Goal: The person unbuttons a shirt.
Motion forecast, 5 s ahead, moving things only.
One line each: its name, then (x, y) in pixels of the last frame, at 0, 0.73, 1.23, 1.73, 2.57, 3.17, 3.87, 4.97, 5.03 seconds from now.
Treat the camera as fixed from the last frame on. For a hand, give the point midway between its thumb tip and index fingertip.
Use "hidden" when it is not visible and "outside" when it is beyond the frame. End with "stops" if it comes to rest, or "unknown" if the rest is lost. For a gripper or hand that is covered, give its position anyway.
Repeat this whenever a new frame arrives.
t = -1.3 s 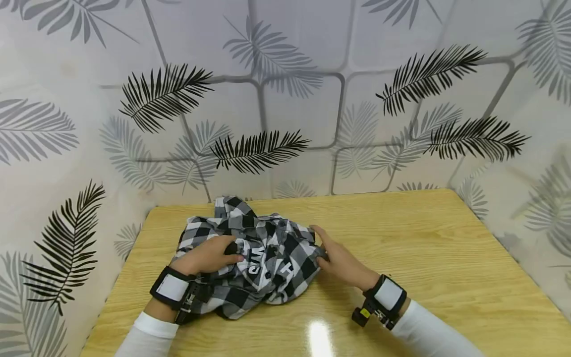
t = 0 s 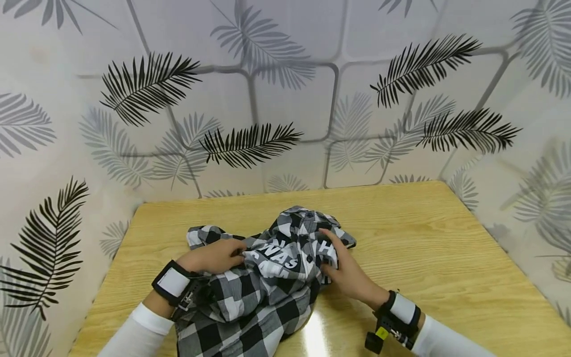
black and white checkered shirt: (268, 278) (284, 278) (293, 275) (302, 291) (302, 291) (304, 287) (306, 288) (305, 276) (305, 276)
left hand: (247, 253) (236, 241) (233, 247) (218, 234) (222, 241) (206, 226) (280, 328) (280, 287) (279, 293)
right hand: (320, 240) (346, 234) (356, 230) (376, 252) (363, 248) (365, 235) (344, 307) (346, 302) (347, 309)

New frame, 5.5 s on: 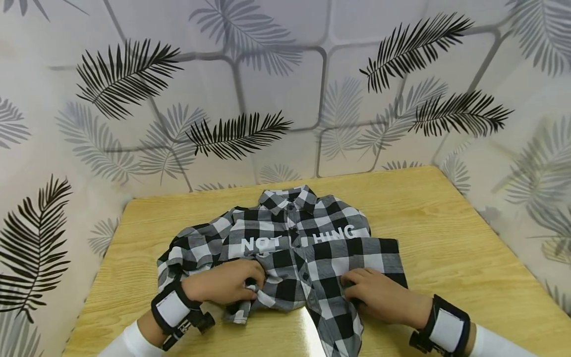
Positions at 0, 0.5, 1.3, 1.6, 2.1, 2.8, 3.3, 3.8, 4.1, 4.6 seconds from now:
black and white checkered shirt: (297, 266) (297, 277) (293, 278) stops
left hand: (263, 281) (252, 277) (241, 257) (237, 250) (258, 226) (289, 205) (287, 207) (294, 211) (295, 213) (293, 218)
right hand: (347, 294) (359, 298) (344, 264) (342, 261) (334, 246) unknown

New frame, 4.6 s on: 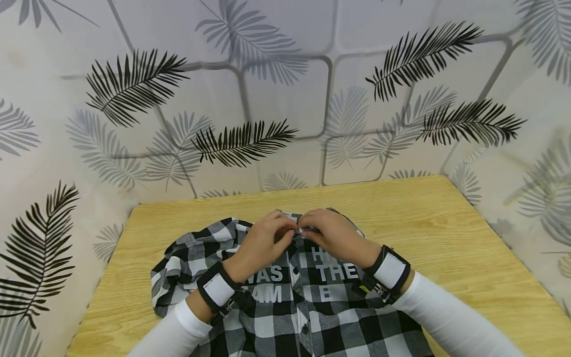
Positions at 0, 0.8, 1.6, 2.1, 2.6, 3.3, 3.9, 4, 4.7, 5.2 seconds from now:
left hand: (297, 226) (288, 226) (296, 232) (293, 236) (288, 235) (291, 233) (288, 218) (289, 218) (287, 233) (288, 241)
right hand: (299, 228) (301, 231) (299, 236) (297, 240) (294, 240) (293, 239) (294, 229) (295, 225) (296, 217) (294, 243)

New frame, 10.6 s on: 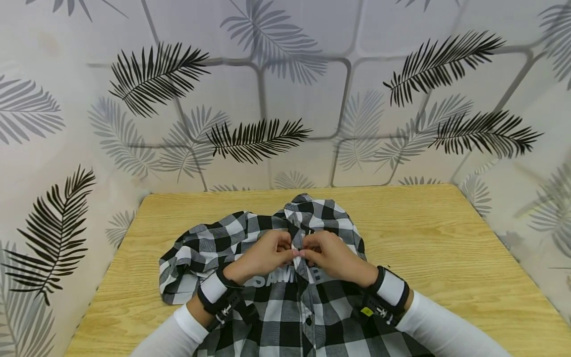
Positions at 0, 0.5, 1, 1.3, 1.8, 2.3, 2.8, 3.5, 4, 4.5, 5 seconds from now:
left hand: (295, 248) (292, 246) (293, 251) (292, 250) (293, 248) (288, 238) (287, 225) (296, 242) (294, 247) stops
right hand: (303, 249) (299, 249) (300, 254) (300, 253) (297, 251) (298, 241) (295, 238) (302, 232) (301, 245) stops

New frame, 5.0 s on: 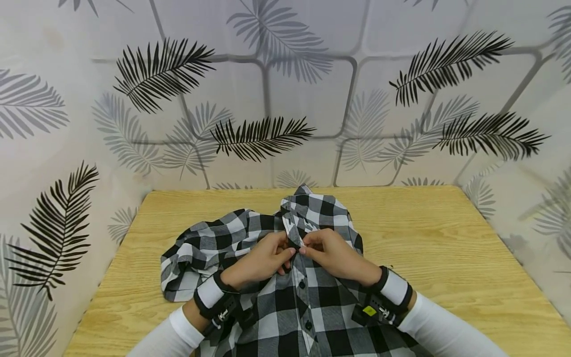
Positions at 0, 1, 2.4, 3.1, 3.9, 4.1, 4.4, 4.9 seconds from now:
right hand: (301, 247) (299, 247) (305, 226) (303, 248) (302, 248) stops

